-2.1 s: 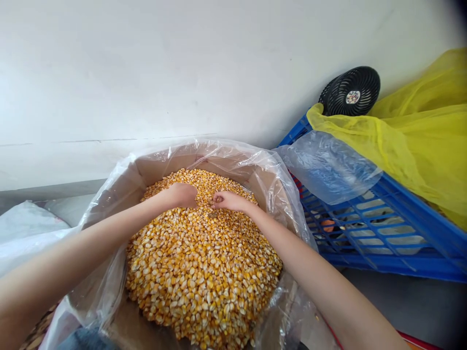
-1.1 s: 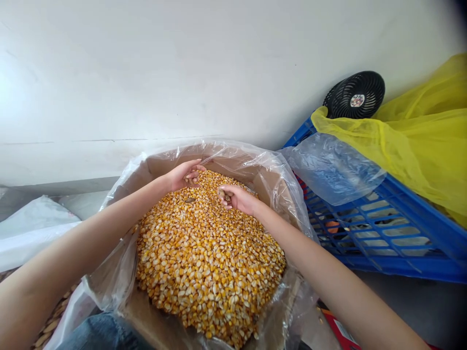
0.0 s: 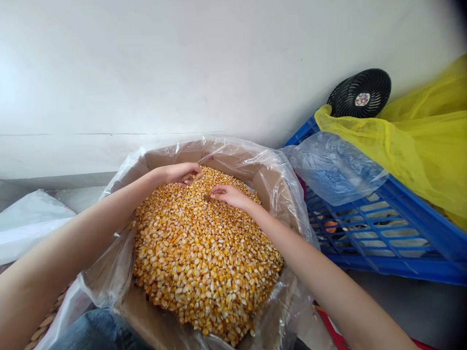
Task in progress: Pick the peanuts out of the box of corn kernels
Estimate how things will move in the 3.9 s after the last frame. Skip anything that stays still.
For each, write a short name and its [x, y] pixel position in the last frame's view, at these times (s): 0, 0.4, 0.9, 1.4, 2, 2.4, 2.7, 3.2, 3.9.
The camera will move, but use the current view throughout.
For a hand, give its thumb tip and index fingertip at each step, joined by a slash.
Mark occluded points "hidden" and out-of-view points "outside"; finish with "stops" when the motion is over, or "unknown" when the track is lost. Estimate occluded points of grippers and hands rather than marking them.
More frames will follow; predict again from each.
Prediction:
handful of peanuts in shells: [219, 192] [239, 185] [268, 175] [269, 176] [265, 177] [256, 175] [245, 170] [235, 167] [226, 158]
left hand: [201, 172]/[199, 178] [206, 167]/[203, 174] [250, 202]/[248, 202] [257, 212]/[255, 208] [253, 197]/[251, 198] [238, 161]/[239, 165] [241, 162]/[242, 163] [234, 160]/[234, 160] [226, 153]/[226, 150]
right hand: [210, 196]/[209, 194] [214, 186]/[214, 186] [263, 158]/[269, 170] [265, 161]/[269, 169] [262, 164]/[263, 169] [261, 168]/[258, 168] [261, 159]/[254, 159] [257, 178]/[250, 177] unknown

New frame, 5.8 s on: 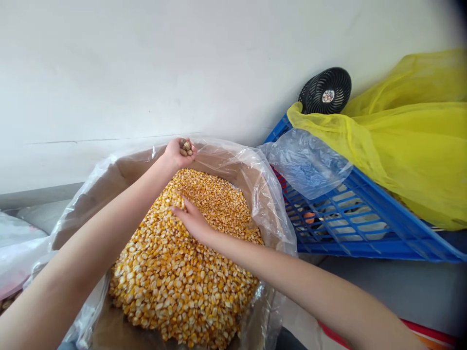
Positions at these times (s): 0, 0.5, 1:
handful of peanuts in shells: [185, 148] [163, 175] [143, 188]
left hand: [188, 141]/[186, 138] [171, 165]/[168, 165] [154, 176]/[149, 175]
right hand: [172, 208]/[176, 193] [245, 239]/[238, 240] [232, 238]/[229, 229]

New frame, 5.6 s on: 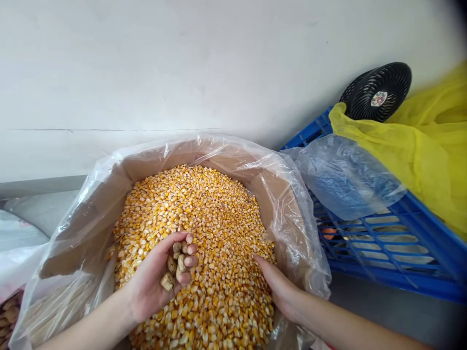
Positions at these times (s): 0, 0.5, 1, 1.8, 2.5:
handful of peanuts in shells: [176, 264] [180, 269] [176, 276] [176, 284] [181, 260]
left hand: [189, 236]/[186, 241] [194, 239]/[194, 245] [194, 243]/[189, 259] [196, 251]/[189, 268] [189, 238]/[193, 237]
right hand: [260, 255]/[251, 261] [236, 231]/[231, 224] unknown

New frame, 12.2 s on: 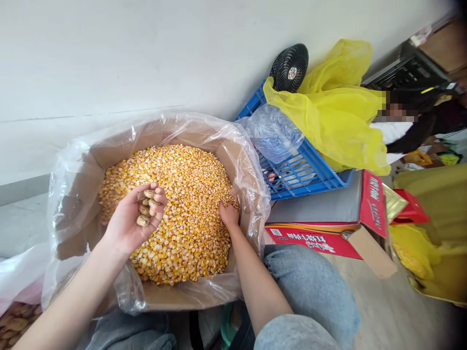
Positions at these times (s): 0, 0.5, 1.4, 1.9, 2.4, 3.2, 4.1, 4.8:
handful of peanuts in shells: [147, 207] [152, 211] [156, 209] [120, 206] [76, 208] [83, 209] [87, 216] [105, 221]
left hand: [153, 191]/[150, 188] [157, 193]/[156, 190] [162, 191]/[161, 188] [129, 182]/[124, 179] [85, 180]/[74, 178] [87, 184]/[79, 179] [98, 189]/[87, 186] [112, 194]/[108, 195]
right hand: [221, 202]/[224, 206] [227, 199]/[223, 201] [180, 191]/[184, 182] [134, 221]/[150, 190] unknown

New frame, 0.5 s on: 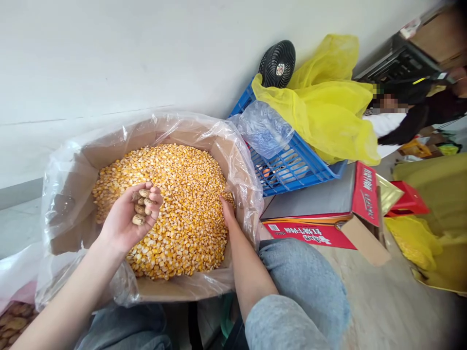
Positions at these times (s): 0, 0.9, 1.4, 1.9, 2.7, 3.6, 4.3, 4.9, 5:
handful of peanuts in shells: [142, 206] [146, 204] [109, 200] [65, 202] [72, 203] [76, 209] [95, 215] [142, 195] [144, 194]
left hand: [147, 189]/[146, 186] [151, 186]/[150, 183] [118, 177]/[112, 175] [74, 176]/[63, 174] [76, 180]/[68, 176] [86, 184]/[74, 181] [101, 189]/[96, 189] [146, 180]/[145, 178] [148, 179]/[147, 177]
right hand: [222, 196]/[219, 199] [172, 187]/[177, 180] [127, 218]/[142, 187] unknown

